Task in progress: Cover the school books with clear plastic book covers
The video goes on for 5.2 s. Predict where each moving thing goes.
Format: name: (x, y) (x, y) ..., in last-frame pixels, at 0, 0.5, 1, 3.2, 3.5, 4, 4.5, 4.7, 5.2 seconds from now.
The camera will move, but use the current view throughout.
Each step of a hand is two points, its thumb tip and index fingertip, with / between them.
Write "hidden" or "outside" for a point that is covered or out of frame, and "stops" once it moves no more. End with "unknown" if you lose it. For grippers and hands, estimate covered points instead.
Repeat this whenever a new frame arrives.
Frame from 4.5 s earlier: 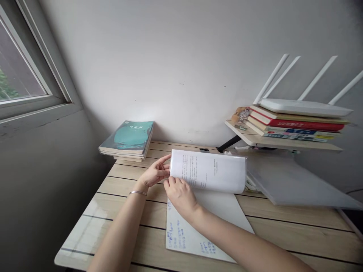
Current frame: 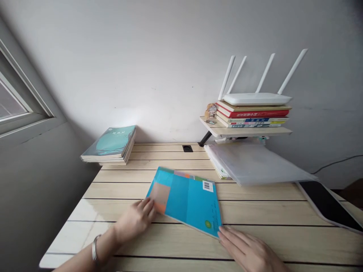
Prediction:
blue math textbook in clear plastic cover: (185, 200) (183, 176) (177, 176) hidden (175, 175) (171, 133) (177, 151) stops
left hand: (152, 211)/(154, 210) (156, 165)/(158, 167) (160, 175)/(161, 169) unknown
right hand: (234, 245)/(216, 236) (174, 199)/(178, 206) (195, 179)/(194, 173) unknown

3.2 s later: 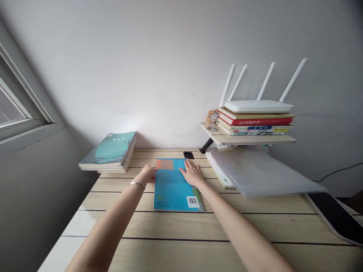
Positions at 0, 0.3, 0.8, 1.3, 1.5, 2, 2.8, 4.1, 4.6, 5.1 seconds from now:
blue math textbook in clear plastic cover: hidden (176, 184) (172, 142) (179, 160) (178, 159) (179, 160) (176, 174) stops

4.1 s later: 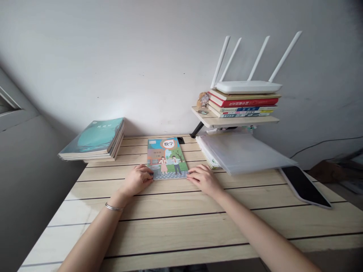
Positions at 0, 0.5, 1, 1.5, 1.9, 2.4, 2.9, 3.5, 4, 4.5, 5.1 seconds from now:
left hand: (153, 179)/(153, 181) (149, 179)/(149, 181) (155, 179)/(156, 177) (154, 179)/(157, 178) (153, 180)/(155, 180) (150, 179)/(151, 180) (153, 166)/(151, 165) (147, 168)/(147, 166) (146, 159)/(142, 154) (142, 154)/(138, 153) (142, 169)/(143, 167)
right hand: (187, 177)/(185, 178) (190, 177)/(187, 178) (189, 175)/(187, 176) (191, 174)/(188, 176) (162, 180)/(162, 179) (186, 177)/(184, 177) (186, 173)/(183, 172) (182, 150)/(181, 152) (187, 161)/(188, 160) (192, 158)/(192, 157) (190, 166)/(195, 163)

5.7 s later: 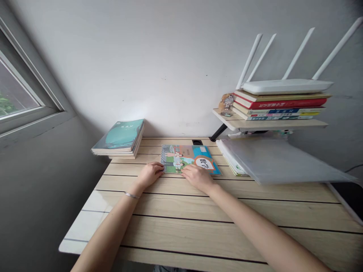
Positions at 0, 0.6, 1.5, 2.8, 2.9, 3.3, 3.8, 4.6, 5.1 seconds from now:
right hand: (182, 174)/(181, 175) (168, 173)/(168, 173) (169, 167)/(169, 170) (168, 169)/(168, 172) (168, 169)/(168, 172) (167, 169)/(167, 170) (168, 167)/(167, 168) (167, 167)/(167, 168) (166, 171)/(165, 171)

